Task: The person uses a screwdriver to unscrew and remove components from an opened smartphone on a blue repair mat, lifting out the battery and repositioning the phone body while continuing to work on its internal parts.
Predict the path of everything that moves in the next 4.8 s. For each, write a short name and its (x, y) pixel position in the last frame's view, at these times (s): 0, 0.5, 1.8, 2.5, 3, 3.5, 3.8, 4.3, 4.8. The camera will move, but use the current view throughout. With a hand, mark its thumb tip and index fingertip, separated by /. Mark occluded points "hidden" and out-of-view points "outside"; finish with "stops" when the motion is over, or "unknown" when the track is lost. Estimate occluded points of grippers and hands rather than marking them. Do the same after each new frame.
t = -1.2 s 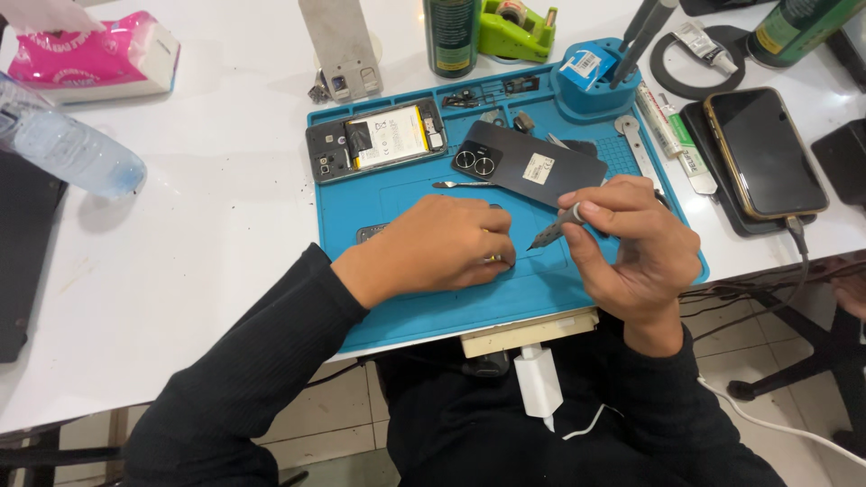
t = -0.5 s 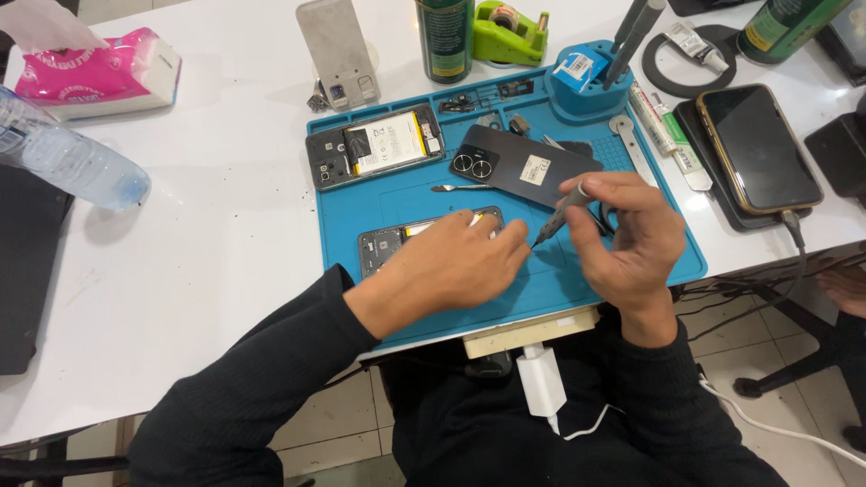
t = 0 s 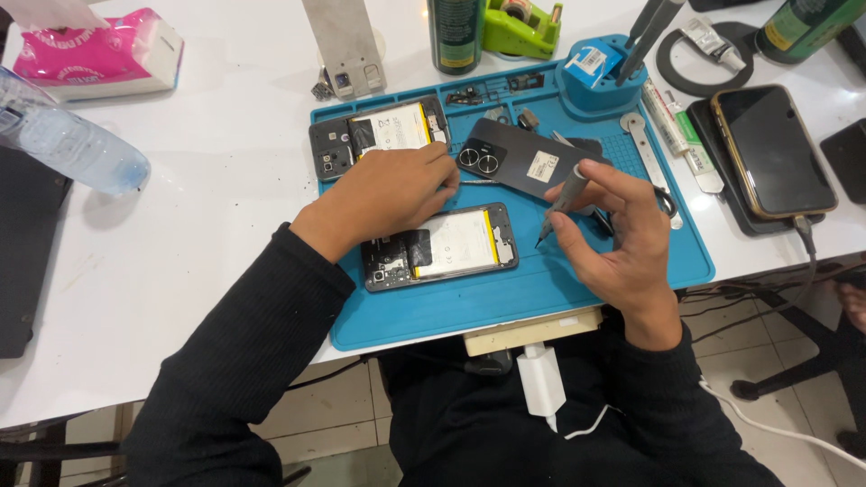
gray precision screwdriver: (563, 202) (561, 223) (547, 237) (527, 259) (513, 266) (524, 270) (521, 274) (562, 247) (575, 223)
left hand: (450, 193)/(439, 185) (451, 195)/(445, 188) (442, 300)/(430, 224) (471, 303)/(465, 222) (494, 309)/(499, 277) (499, 309)/(470, 269) (499, 316)/(458, 275) (493, 288)/(503, 283) (498, 283)/(491, 272)
right hand: (553, 214)/(586, 163) (550, 238)/(586, 190) (540, 253)/(573, 205) (526, 273)/(542, 231) (518, 280)/(529, 248) (531, 269)/(546, 256) (527, 273)/(539, 261) (577, 238)/(600, 222) (581, 219)/(605, 197)

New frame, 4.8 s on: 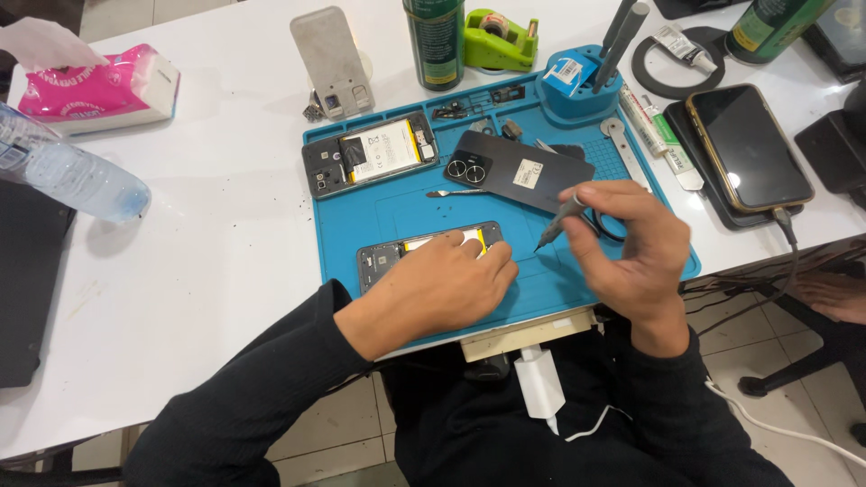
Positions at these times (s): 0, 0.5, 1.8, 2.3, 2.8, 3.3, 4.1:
gray precision screwdriver: (560, 219) (554, 212) (560, 211) (557, 201) (553, 218) (549, 227) (528, 221)
left hand: (491, 282)/(484, 273) (495, 281)/(488, 269) (499, 263)/(490, 256) (445, 198)/(433, 193) (446, 208)/(443, 204) (471, 233)/(468, 224) (502, 271)/(527, 227)
right hand: (566, 215)/(586, 192) (547, 223)/(569, 180) (552, 222)/(578, 180) (552, 216)/(575, 163) (552, 228)/(587, 190) (552, 237)/(582, 196) (529, 218)/(544, 197)

